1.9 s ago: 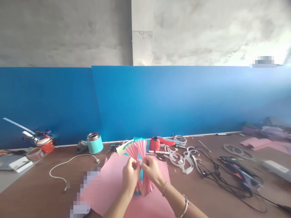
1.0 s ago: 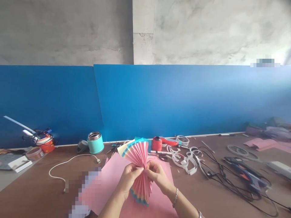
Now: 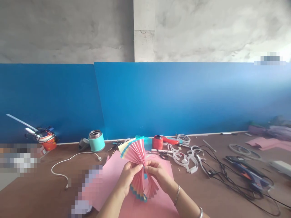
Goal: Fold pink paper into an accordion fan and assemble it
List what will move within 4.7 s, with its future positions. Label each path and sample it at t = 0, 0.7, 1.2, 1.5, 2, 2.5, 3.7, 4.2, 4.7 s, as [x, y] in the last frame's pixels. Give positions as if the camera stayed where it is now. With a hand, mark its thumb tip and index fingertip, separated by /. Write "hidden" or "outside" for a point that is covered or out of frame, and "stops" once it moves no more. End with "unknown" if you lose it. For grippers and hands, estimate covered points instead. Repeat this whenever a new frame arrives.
pink pleated paper fan with blue edges: [138, 167] [138, 167] [138, 168] [137, 166] [139, 168] [140, 169] [140, 171] [136, 169] [135, 172]
pink pleated paper fan with blue edges: [149, 174] [151, 172] [151, 174] [152, 161] [148, 168] [149, 171] [149, 172] [145, 170] [146, 168]
left hand: [144, 164]/[144, 160] [143, 161]/[144, 159] [142, 161]/[146, 161] [139, 160]/[141, 159] [143, 165]/[146, 165] [145, 167]/[147, 169] [147, 166]/[152, 167] [140, 163]/[140, 165] [140, 168]/[139, 168]
right hand: [145, 167]/[144, 168] [146, 161]/[147, 165] [145, 163]/[143, 167] [152, 158]/[150, 163] [148, 165]/[147, 170] [147, 166]/[144, 172] [146, 169]/[145, 173] [151, 171]/[150, 171] [152, 164]/[149, 157]

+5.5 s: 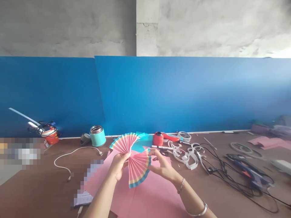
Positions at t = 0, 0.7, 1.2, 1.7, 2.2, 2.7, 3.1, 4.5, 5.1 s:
pink pleated paper fan with blue edges: [129, 159] [131, 164] [130, 164] [129, 165] [128, 163] [129, 164] [135, 172] [139, 176] [143, 180]
pink pleated paper fan with blue edges: [139, 159] [140, 164] [141, 166] [141, 162] [140, 160] [140, 162] [144, 170] [157, 171] [157, 171]
left hand: [132, 153]/[132, 154] [136, 158]/[135, 160] unknown
right hand: [149, 165]/[148, 156] [154, 162]/[151, 152] [152, 160]/[147, 157] [151, 158]/[149, 162] [150, 159]/[149, 163] [151, 159]/[149, 160] [153, 153]/[149, 151] [146, 162]/[144, 166] [151, 153]/[149, 157]

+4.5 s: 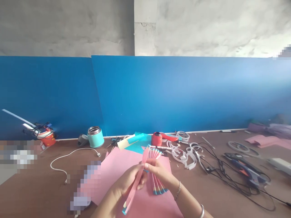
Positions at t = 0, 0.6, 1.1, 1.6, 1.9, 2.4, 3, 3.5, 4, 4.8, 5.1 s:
pink pleated paper fan with blue edges: [138, 177] [142, 181] [145, 181] [133, 180] [130, 178] [134, 181] [135, 181] [129, 181] [133, 177] [137, 164] [139, 161]
roll of white double-sided tape: [179, 154] [179, 154] [179, 154] [177, 147] [155, 149] [147, 154] [146, 154] [155, 181] [157, 168] [156, 167] [158, 164]
left hand: [144, 164]/[146, 176] [149, 170]/[155, 180] [145, 161]/[148, 161] [124, 148]/[129, 149] [126, 148]/[130, 151] [141, 161]/[143, 161] [139, 162]/[140, 163] [133, 153]/[131, 157] [130, 152]/[128, 146] [124, 147]/[125, 149] [124, 148]/[126, 149]
right hand: [144, 163]/[143, 167] [150, 154]/[148, 157] [151, 153]/[150, 160] [172, 149]/[171, 149] [154, 153]/[152, 152] [144, 163]/[140, 161] [143, 165]/[139, 167] [145, 161]/[141, 160] [148, 154]/[148, 155] [144, 169]/[146, 154] [148, 164]/[149, 153]

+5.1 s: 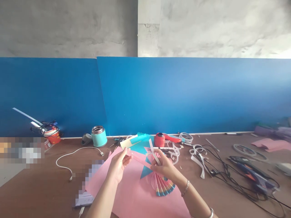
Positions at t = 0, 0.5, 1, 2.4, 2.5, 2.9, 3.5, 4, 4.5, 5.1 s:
pink pleated paper fan with blue edges: [142, 161] [146, 167] [145, 169] [146, 169] [146, 169] [148, 170] [149, 169] [148, 170] [148, 170] [149, 167]
roll of white double-sided tape: [161, 165] [166, 160] [154, 181] [156, 182] stops
left hand: [127, 148]/[129, 149] [132, 150]/[133, 154] [137, 150]/[140, 156] [139, 155]/[140, 158] [140, 155]/[140, 159] [142, 155]/[143, 160] [142, 156]/[143, 161] [141, 156]/[142, 160] [141, 157]/[142, 160] [147, 159]/[145, 160]
right hand: [151, 165]/[152, 153] [166, 152]/[165, 157] [144, 167]/[147, 174] [145, 167]/[148, 172] [145, 166]/[149, 173] [143, 163]/[152, 171] [145, 162]/[152, 171] [145, 162]/[152, 170] [145, 162]/[153, 170] [146, 161]/[153, 169]

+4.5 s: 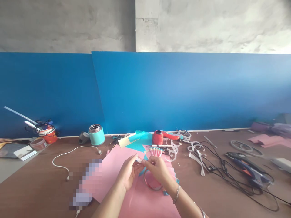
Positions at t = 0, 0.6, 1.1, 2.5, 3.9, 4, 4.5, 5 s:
pink pleated paper fan with blue edges: [146, 168] [147, 165] [144, 162] stops
roll of white double-sided tape: [154, 179] [154, 178] [154, 181] [152, 173] [154, 177] stops
left hand: [139, 155]/[140, 158] [145, 157]/[143, 158] [137, 151]/[138, 155] [129, 146]/[129, 149] [129, 147]/[129, 150] [129, 147]/[129, 150] [129, 146]/[130, 150] [140, 153]/[140, 152]
right hand: [143, 160]/[151, 168] [144, 159]/[151, 166] [145, 163]/[141, 162] [144, 163]/[148, 166] [145, 166]/[148, 168] stops

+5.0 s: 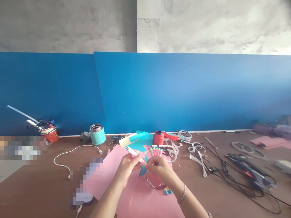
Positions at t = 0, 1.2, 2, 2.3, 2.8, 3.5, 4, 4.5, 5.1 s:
pink pleated paper fan with blue edges: [144, 162] [141, 156] [140, 156] [141, 156] [141, 157] [140, 155] stops
roll of white double-sided tape: [156, 178] [155, 179] [155, 172] [155, 171] stops
left hand: [140, 153]/[141, 152] [126, 145]/[128, 145] [126, 145]/[129, 146] [126, 145]/[130, 147] [128, 145]/[132, 146] [135, 149]/[137, 148] [136, 149]/[138, 150] [136, 150]/[139, 150] [139, 153]/[141, 151]
right hand: [146, 167]/[148, 169] [147, 161]/[149, 168] stops

